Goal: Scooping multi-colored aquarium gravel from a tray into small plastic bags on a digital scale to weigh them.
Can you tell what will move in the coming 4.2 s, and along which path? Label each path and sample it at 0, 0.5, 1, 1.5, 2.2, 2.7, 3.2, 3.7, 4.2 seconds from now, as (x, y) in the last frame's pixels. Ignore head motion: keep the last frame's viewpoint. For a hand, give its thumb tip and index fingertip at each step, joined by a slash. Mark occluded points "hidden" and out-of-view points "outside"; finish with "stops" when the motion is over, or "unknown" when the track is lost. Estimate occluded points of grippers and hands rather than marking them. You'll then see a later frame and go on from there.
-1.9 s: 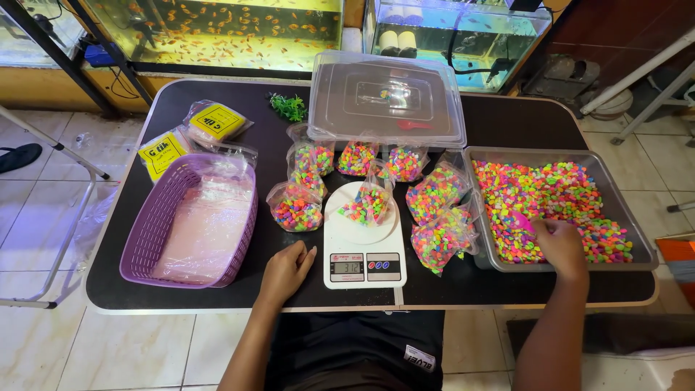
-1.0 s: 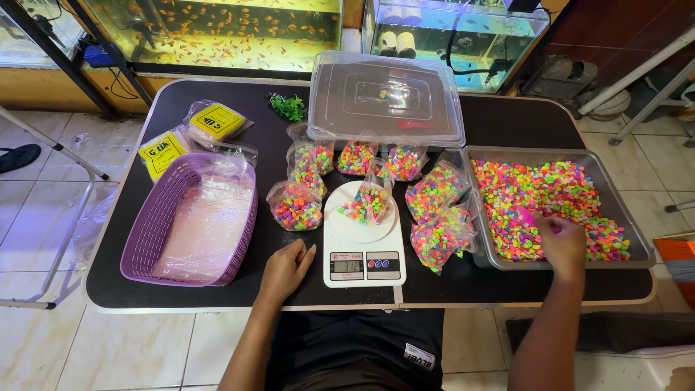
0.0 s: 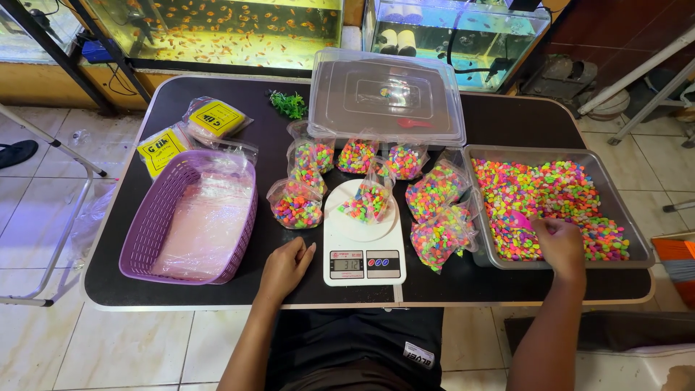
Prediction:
pink plastic scoop: (526, 223) (532, 217) (532, 218) (536, 213) (460, 197) (408, 188) (396, 186) (521, 203) (572, 226)
right hand: (531, 217)/(537, 222) (536, 212)/(536, 226) (533, 213)/(533, 230) (547, 211)/(540, 220) (472, 196)/(469, 191) (413, 184)/(410, 190) (391, 188)/(397, 186) (529, 201)/(539, 201) (576, 225)/(588, 234)

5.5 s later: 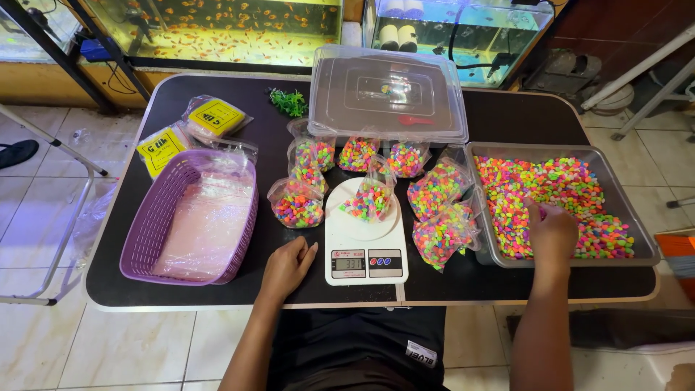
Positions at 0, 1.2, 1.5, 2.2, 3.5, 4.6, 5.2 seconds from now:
pink plastic scoop: (535, 209) (530, 205) (529, 203) (528, 203) (531, 200) (464, 188) (403, 183)
right hand: (528, 199)/(534, 232) (538, 201)/(536, 207) (538, 201)/(536, 206) (540, 202)/(537, 206) (546, 203)/(534, 213) (482, 191)/(475, 188) (409, 183)/(408, 183)

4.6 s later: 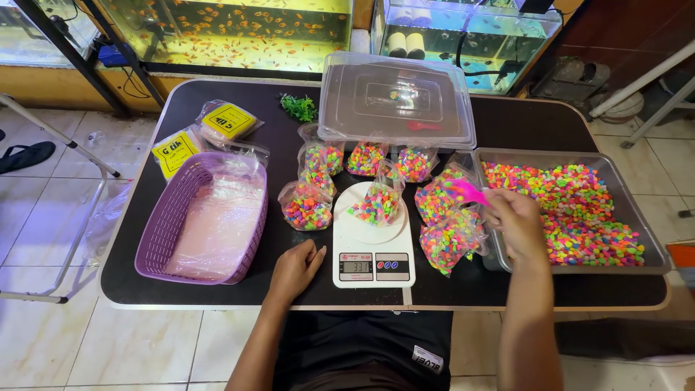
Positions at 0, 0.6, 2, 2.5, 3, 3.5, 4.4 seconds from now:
pink plastic scoop: (471, 193) (411, 187) (542, 187) (531, 183) (522, 186) (528, 194) (525, 198)
right hand: (489, 196)/(483, 193) (417, 187)/(416, 187) (546, 190)/(555, 188) (534, 184)/(539, 184) (524, 188)/(529, 186) (539, 187)/(533, 204) (535, 197)/(534, 194)

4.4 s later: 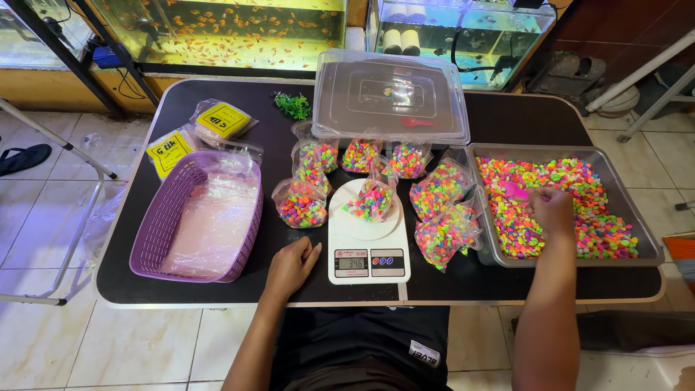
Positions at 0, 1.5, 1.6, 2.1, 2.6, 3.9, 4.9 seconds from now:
pink plastic scoop: (519, 192) (470, 174) (454, 175) (415, 183) (404, 175) (496, 170) (516, 194)
right hand: (529, 192)/(528, 189) (494, 166)/(483, 166) (474, 164)/(466, 164) (421, 178)/(419, 173) (409, 186)/(410, 180) (497, 180)/(499, 170) (521, 195)/(524, 195)

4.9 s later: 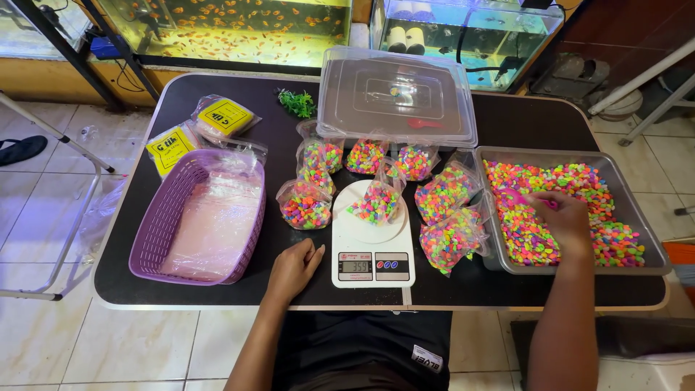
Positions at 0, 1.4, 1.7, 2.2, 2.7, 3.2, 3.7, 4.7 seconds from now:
pink plastic scoop: (521, 198) (542, 185) (540, 179) (436, 179) (403, 182) (524, 185) (535, 202) (519, 187)
right hand: (527, 199)/(529, 199) (563, 188)/(563, 201) (559, 181)/(555, 197) (460, 176)/(454, 181) (419, 192)/(420, 191) (528, 194)/(535, 200) (546, 197)/(545, 214) (529, 186)/(526, 204)

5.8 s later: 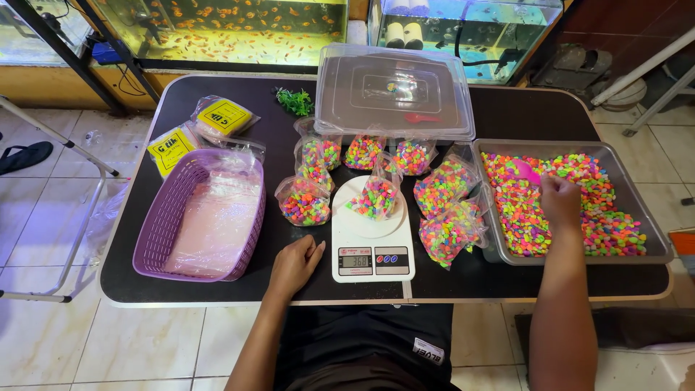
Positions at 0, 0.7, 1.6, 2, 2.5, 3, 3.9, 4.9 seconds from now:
pink plastic scoop: (529, 173) (533, 164) (421, 176) (405, 187) (481, 186) (557, 241) (531, 210) (560, 197)
right hand: (544, 175)/(542, 196) (551, 172)/(548, 186) (436, 180)/(431, 180) (413, 191)/(411, 190) (490, 193)/(495, 189) (566, 230)/(585, 237) (542, 203)/(539, 231) (574, 199)/(568, 215)

